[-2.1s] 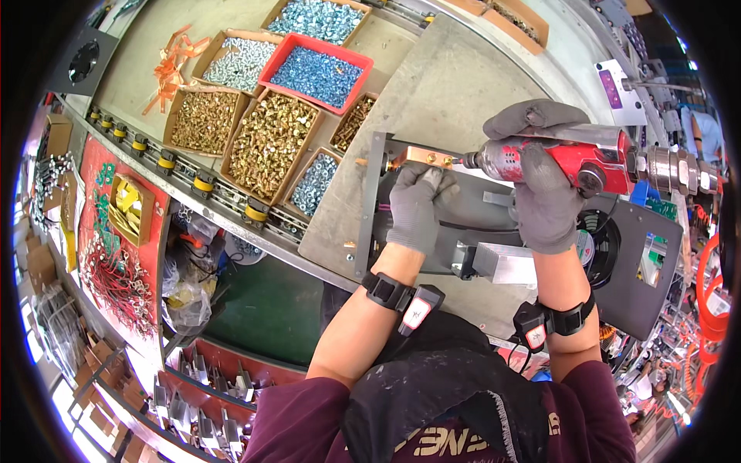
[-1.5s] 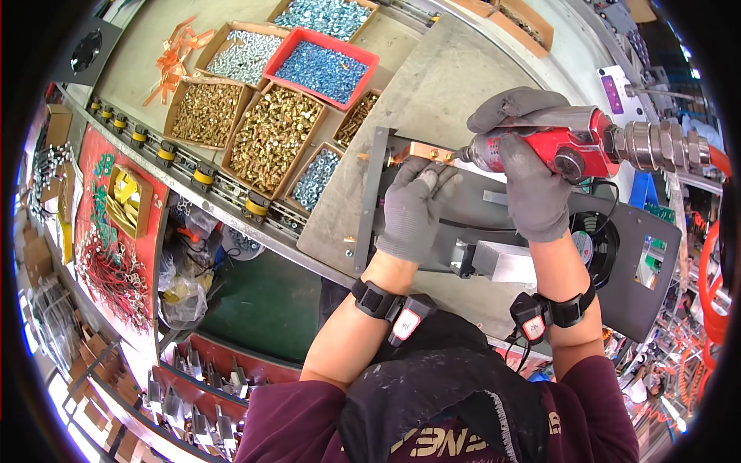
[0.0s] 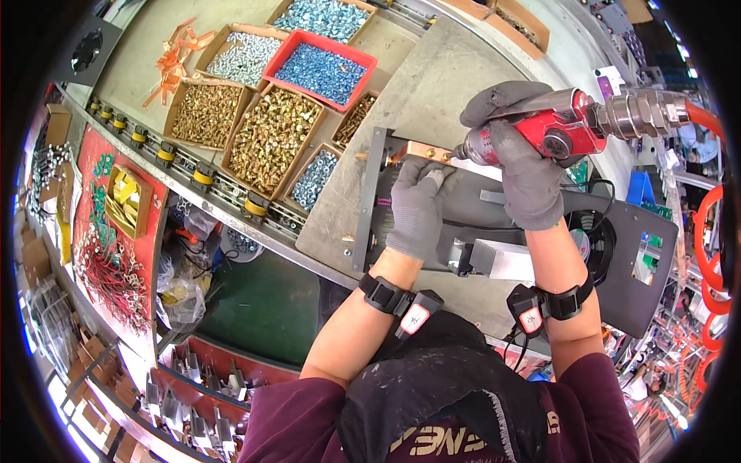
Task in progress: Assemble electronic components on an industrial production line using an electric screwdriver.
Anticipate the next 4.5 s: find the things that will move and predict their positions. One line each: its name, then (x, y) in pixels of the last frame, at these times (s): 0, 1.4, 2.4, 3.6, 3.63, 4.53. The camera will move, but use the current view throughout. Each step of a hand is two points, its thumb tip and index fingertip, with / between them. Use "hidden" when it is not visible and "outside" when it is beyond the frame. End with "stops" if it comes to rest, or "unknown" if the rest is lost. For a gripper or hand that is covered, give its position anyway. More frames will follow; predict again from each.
red pneumatic impact wrench: (546, 130) (555, 137) (549, 140) (543, 139) (543, 139) (559, 156)
dark gray metal chassis with fan: (492, 215) (489, 216) (487, 224) (495, 227) (495, 227) (494, 249)
left hand: (438, 173)/(440, 158) (431, 179)/(429, 175) (438, 176)/(445, 166) (443, 184)/(443, 187) (442, 183)/(443, 187) (345, 202)/(348, 194)
right hand: (483, 126)/(496, 108) (495, 141)/(495, 112) (490, 131)/(504, 115) (483, 136)/(488, 112) (483, 135)/(488, 111) (516, 143)/(522, 115)

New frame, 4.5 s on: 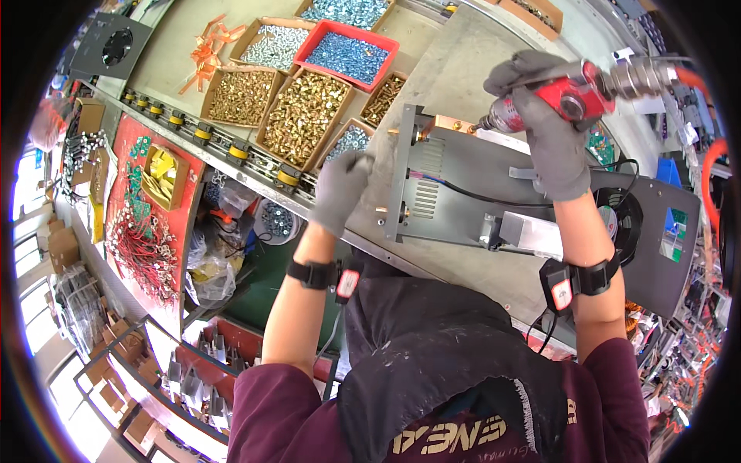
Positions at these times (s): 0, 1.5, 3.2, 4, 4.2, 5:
red pneumatic impact wrench: (562, 98) (611, 329) hidden hidden hidden hidden
dark gray metal chassis with fan: (509, 194) (509, 194) (542, 135) (501, 135) (500, 134) (524, 156)
silver pneumatic driver with long shaft: hidden hidden hidden (545, 159) (545, 159) (565, 137)
left hand: (372, 171)/(376, 164) (363, 209)/(373, 199) (426, 160)/(401, 106) (436, 147)/(415, 115) (437, 144)/(416, 113) (415, 170)/(416, 136)
right hand: (519, 89)/(521, 63) (585, 317)/(598, 289) unknown

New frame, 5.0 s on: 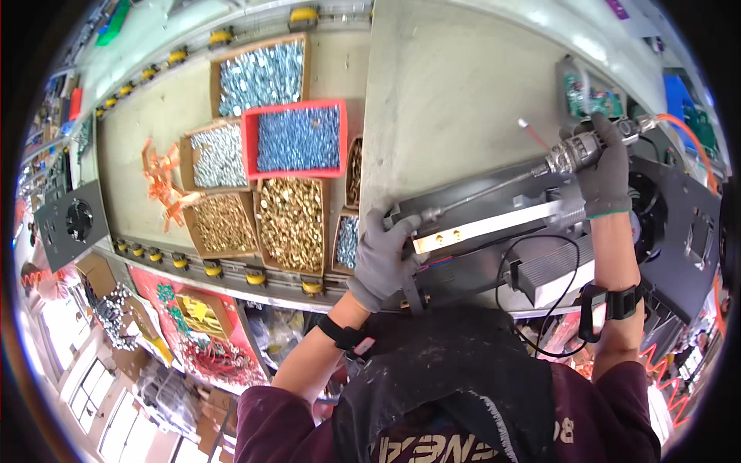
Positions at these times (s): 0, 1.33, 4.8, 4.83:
dark gray metal chassis with fan: (533, 231) (569, 235) hidden hidden
left hand: (424, 251)/(410, 216) (406, 189)/(391, 166) outside outside

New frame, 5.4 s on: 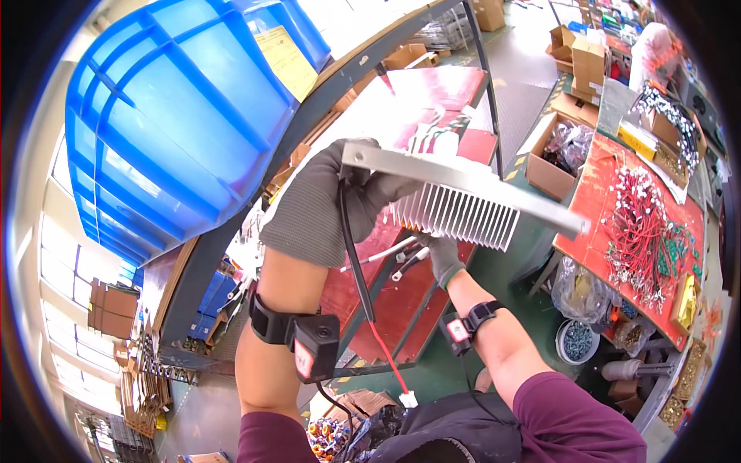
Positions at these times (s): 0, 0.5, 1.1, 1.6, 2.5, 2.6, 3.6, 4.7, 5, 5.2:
silver plate with heat sink and power modules: (457, 191) (634, 302) hidden hidden hidden hidden hidden hidden hidden hidden
left hand: (367, 148)/(379, 148) (540, 266)/(549, 260) unknown
right hand: (421, 239)/(427, 226) (675, 304)/(644, 276) unknown

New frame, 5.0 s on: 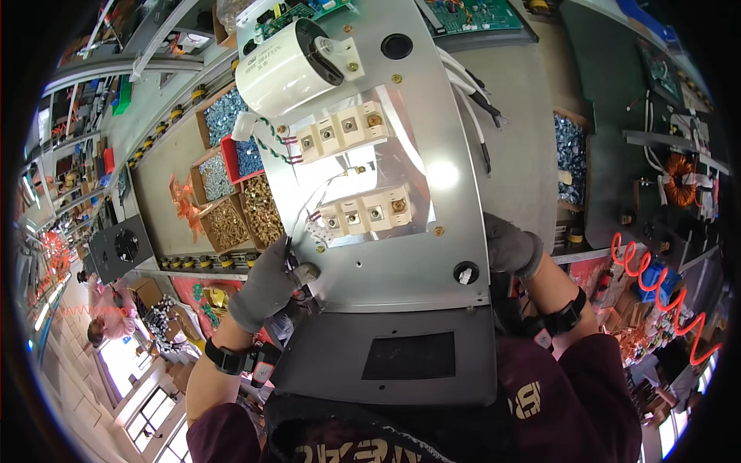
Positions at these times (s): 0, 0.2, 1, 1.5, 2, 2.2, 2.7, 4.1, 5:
dark gray metal chassis with fan: (388, 354) (388, 354) (388, 354) (388, 354) (388, 354) (388, 354) (388, 354) (388, 354) (381, 328)
silver plate with heat sink and power modules: (361, 168) (361, 165) (380, 151) (372, 170) (387, 172) (369, 167) stops
red and black electric screwdriver: (600, 295) (600, 295) (600, 295) (600, 295) (608, 282) (600, 297) (455, 353) (300, 356) (360, 359)
black fan cable: (465, 274) (462, 269) (582, 272) (544, 262) stops
left hand: (315, 268)/(308, 245) (313, 270)/(304, 245) (342, 264)/(337, 232) (323, 265)/(324, 230) (307, 260)/(302, 241) (279, 251)/(277, 235) (243, 230)/(238, 222) (265, 298)/(281, 292) (328, 267)/(326, 259)
right hand: (461, 260)/(440, 243) (477, 260)/(458, 242) (676, 267)/(681, 241) (589, 312)/(596, 308) (594, 298)/(594, 284) (595, 293)/(597, 280) (460, 368)/(491, 345) (306, 358)/(327, 336) (340, 368)/(369, 340)

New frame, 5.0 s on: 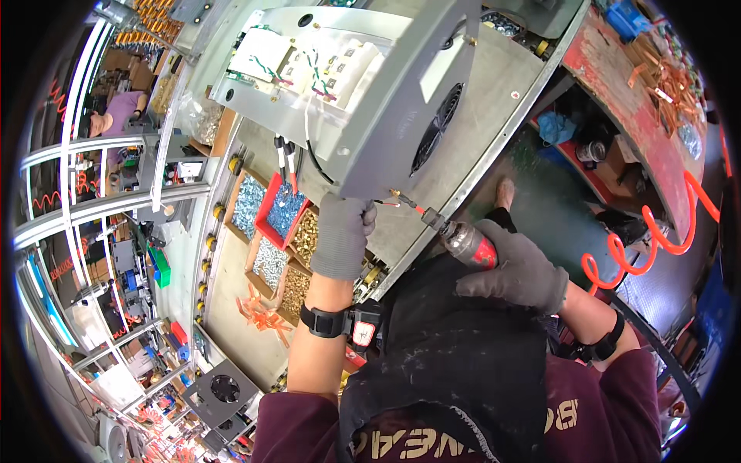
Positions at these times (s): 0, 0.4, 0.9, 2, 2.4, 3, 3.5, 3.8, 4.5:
dark gray metal chassis with fan: (405, 116) (411, 103) (415, 91) (415, 91) (415, 91) (415, 91) (415, 91) (342, 89) (282, 12)
silver plate with heat sink and power modules: (315, 72) (315, 72) (315, 72) (315, 72) (315, 72) (315, 72) (315, 72) (315, 72) (293, 126)
red and black electric screwdriver: (468, 244) (471, 240) (517, 253) (541, 120) (550, 100) (608, 85) hidden hidden hidden
left hand: (371, 192)/(365, 188) (369, 199)/(373, 187) (433, 196)/(449, 201) (453, 198)/(448, 189) (370, 242)/(370, 232) (368, 254)/(370, 246) (262, 155)/(257, 153) (261, 107)/(258, 109) (354, 264)/(362, 263)
right hand: (462, 289)/(471, 239) (466, 288)/(479, 235) (514, 301)/(518, 242) (546, 145)/(537, 124) (553, 130)/(549, 101) (603, 90)/(612, 83) (540, 35)/(528, 25) outside/(501, 0) outside/(271, 4)

